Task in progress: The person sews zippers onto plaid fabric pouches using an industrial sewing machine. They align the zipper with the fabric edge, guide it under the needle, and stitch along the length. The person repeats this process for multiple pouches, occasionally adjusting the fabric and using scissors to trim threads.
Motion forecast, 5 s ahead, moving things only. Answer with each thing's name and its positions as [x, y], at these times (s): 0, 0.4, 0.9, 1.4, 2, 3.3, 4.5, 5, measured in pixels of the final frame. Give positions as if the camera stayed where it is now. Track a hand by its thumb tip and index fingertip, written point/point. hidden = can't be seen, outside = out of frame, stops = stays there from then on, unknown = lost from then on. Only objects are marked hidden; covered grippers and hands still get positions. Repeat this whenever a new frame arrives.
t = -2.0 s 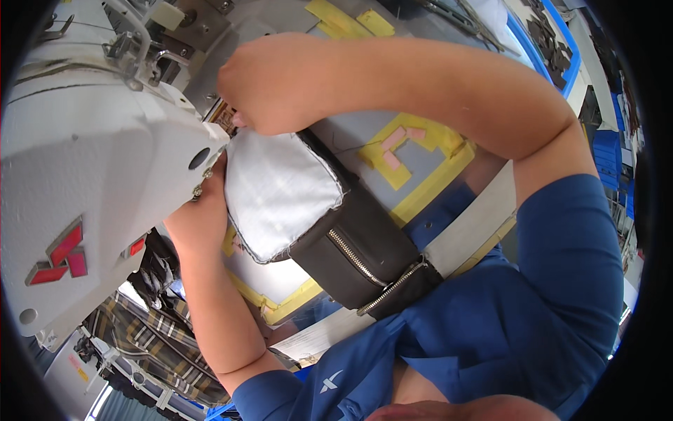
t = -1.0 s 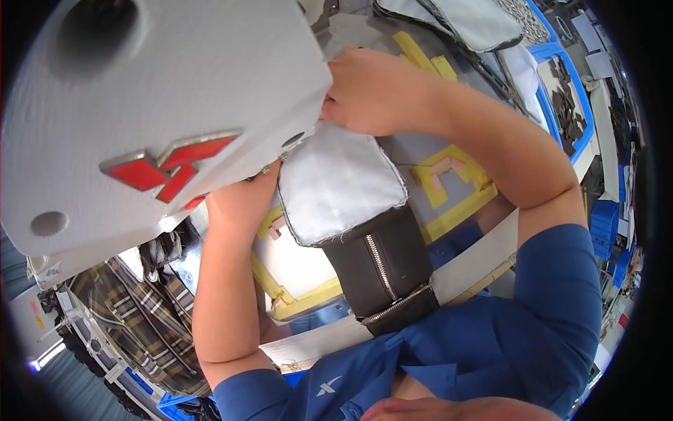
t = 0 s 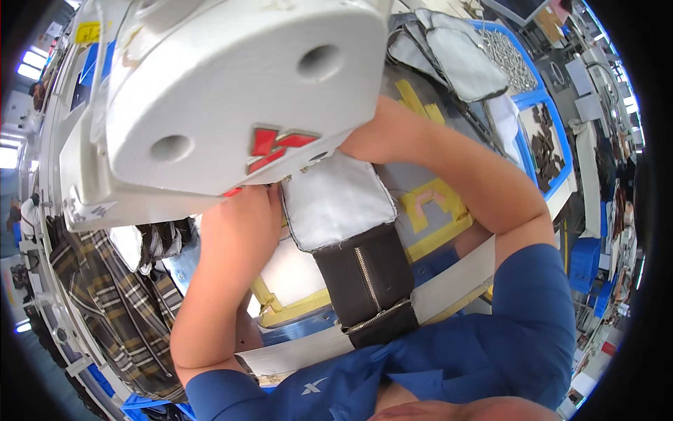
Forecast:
black zippered strip with white-lined pouch: [355, 244] [354, 255] [348, 266] [347, 266] [348, 256] [353, 237] [378, 271] [446, 244]
left hand: [272, 211]/[255, 200] [330, 237]/[343, 176] [330, 231]/[336, 184] [322, 236]/[329, 189] [319, 236]/[326, 193] [386, 364]/[327, 276] [344, 279]/[316, 280] [383, 322]/[356, 281]
right hand: [321, 135]/[333, 129] [337, 138]/[336, 128] [333, 137]/[314, 124] [335, 144]/[316, 126] [329, 141]/[319, 132] [342, 134]/[349, 133] [388, 187]/[375, 144] [588, 165]/[590, 152]

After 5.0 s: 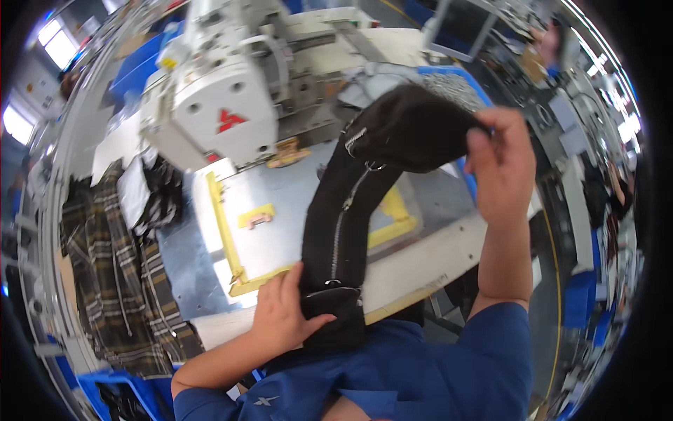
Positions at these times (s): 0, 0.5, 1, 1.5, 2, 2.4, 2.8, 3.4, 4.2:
black zippered strip with white-lined pouch: [345, 210] [495, 246] [510, 267] hidden hidden hidden hidden hidden hidden
plaid and black zipper panel: [118, 268] [118, 268] [118, 268] [117, 280] [110, 261] [152, 182] [297, 213] [298, 228] [293, 231]
left hand: [327, 318]/[299, 267] [343, 314]/[346, 283] [423, 307]/[426, 273] [132, 239]/[120, 246] [101, 256]/[99, 264] [154, 248]/[144, 260] [276, 227]/[286, 187] [302, 237]/[303, 218] [283, 267]/[296, 254]
right hand: [471, 133]/[471, 122] [597, 200]/[594, 195] [597, 205]/[599, 205] [439, 200]/[439, 193] [381, 216]/[380, 206] [272, 313]/[248, 245] [315, 274]/[293, 242] [309, 138]/[296, 153] [293, 237]/[279, 202]

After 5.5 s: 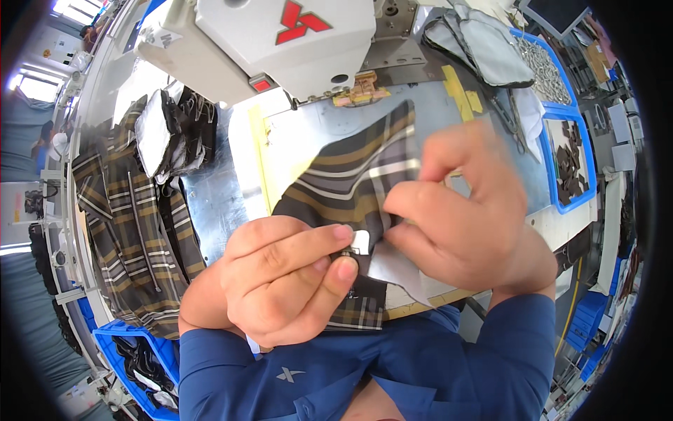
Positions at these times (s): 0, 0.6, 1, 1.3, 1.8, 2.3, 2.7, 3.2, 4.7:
plaid and black zipper panel: [363, 221] [345, 216] [355, 235] [355, 249] [355, 238] [362, 263] [361, 241] [392, 203] [387, 189]
left hand: [342, 250]/[339, 269] [334, 258]/[336, 272] [341, 275]/[317, 276] [317, 297]/[312, 275] [323, 266]/[326, 261] [349, 270]/[347, 263] [357, 194]/[351, 170] [359, 170]/[333, 130] [377, 200]/[367, 123]
right hand: [415, 212]/[392, 195] [385, 261]/[378, 249] [394, 260]/[385, 249] [395, 281]/[388, 275] [390, 280]/[383, 275] [389, 281]/[386, 278] [378, 185]/[379, 167] [378, 118]/[390, 110] [380, 167]/[385, 136]

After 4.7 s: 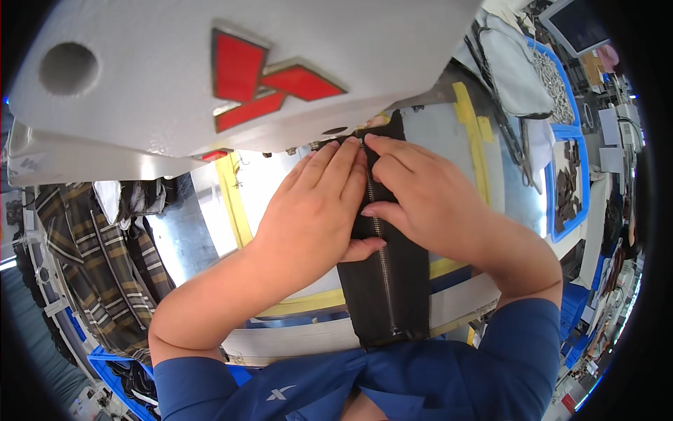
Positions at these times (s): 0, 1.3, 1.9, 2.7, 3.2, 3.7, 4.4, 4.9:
plaid and black zipper panel: [381, 237] [384, 243] [388, 245] [384, 243] [371, 242] [362, 244] [350, 246] [348, 242]
small dark leather tab: hidden [566, 172] [368, 150] [356, 143] [334, 144] hidden hidden hidden
left hand: [368, 242]/[359, 154] [365, 220]/[360, 149] [377, 229]/[374, 178] [370, 226]/[356, 163] [351, 220]/[328, 168] [337, 236]/[320, 166] [322, 245]/[312, 170] unknown
right hand: [373, 210]/[382, 175] [566, 170]/[570, 165] [393, 159]/[381, 146] [382, 163]/[376, 153] [364, 163]/[353, 151] [360, 165]/[349, 149] [353, 170]/[339, 151] [351, 170]/[339, 153]

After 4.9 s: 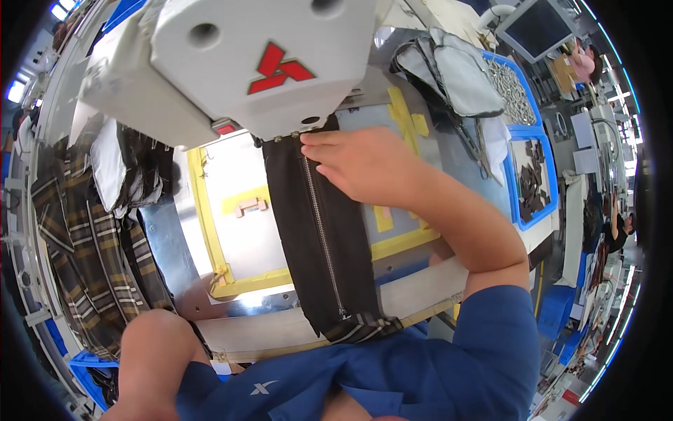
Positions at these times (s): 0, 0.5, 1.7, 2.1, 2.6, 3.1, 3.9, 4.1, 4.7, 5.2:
plaid and black zipper panel: [323, 232] [351, 232] [356, 229] [356, 231] [354, 235] [353, 222] [350, 219] [351, 219] [352, 226] [352, 228]
small dark leather tab: hidden hidden [333, 147] [333, 147] [332, 151] [334, 156] [334, 160] [334, 161] [337, 150] [336, 154]
metal D-ring: hidden hidden [459, 89] [348, 150] [332, 154] [332, 154] [334, 157] [335, 162] [343, 153] [327, 151]
right hand: [324, 168]/[314, 155] [359, 173]/[346, 154] [460, 86]/[457, 76] [360, 156]/[354, 142] [347, 149]/[341, 146] [349, 163]/[342, 148] [350, 165]/[344, 155] [347, 161]/[343, 150] [356, 162]/[353, 151] [350, 154]/[342, 148]

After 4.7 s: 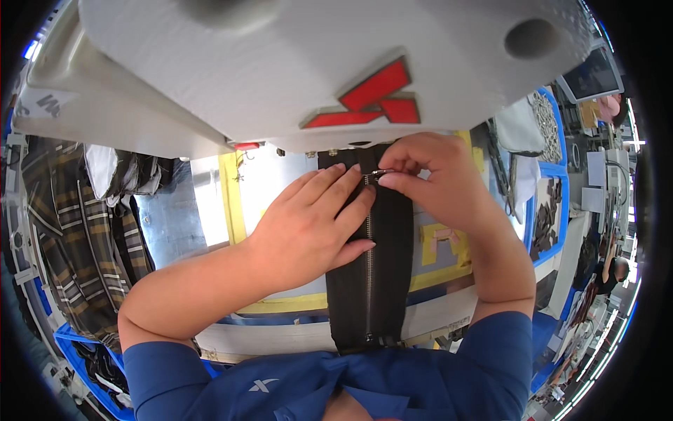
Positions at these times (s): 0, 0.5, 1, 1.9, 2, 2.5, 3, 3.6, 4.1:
plaid and black zipper panel: [371, 250] [371, 252] [371, 251] [369, 252] [363, 250] [345, 250] stops
small dark leather tab: [369, 163] [366, 167] [368, 154] [365, 154] [357, 150] hidden hidden hidden hidden
metal D-ring: [379, 173] [361, 168] [367, 159] [367, 165] [359, 161] [334, 152] stops
left hand: [364, 244]/[368, 191] [362, 243]/[364, 176] [361, 242]/[365, 173] [356, 232]/[356, 168] [351, 227]/[349, 163] [337, 223]/[331, 154] [336, 226]/[328, 157] [344, 232]/[327, 154] [346, 252]/[322, 154]
right hand: [387, 181]/[387, 168] [383, 171]/[376, 162] [376, 146]/[376, 145] [378, 167]/[371, 150] [369, 162]/[365, 145] [350, 154]/[348, 143] [354, 161]/[352, 156] [344, 195]/[345, 150] [336, 228]/[348, 150]

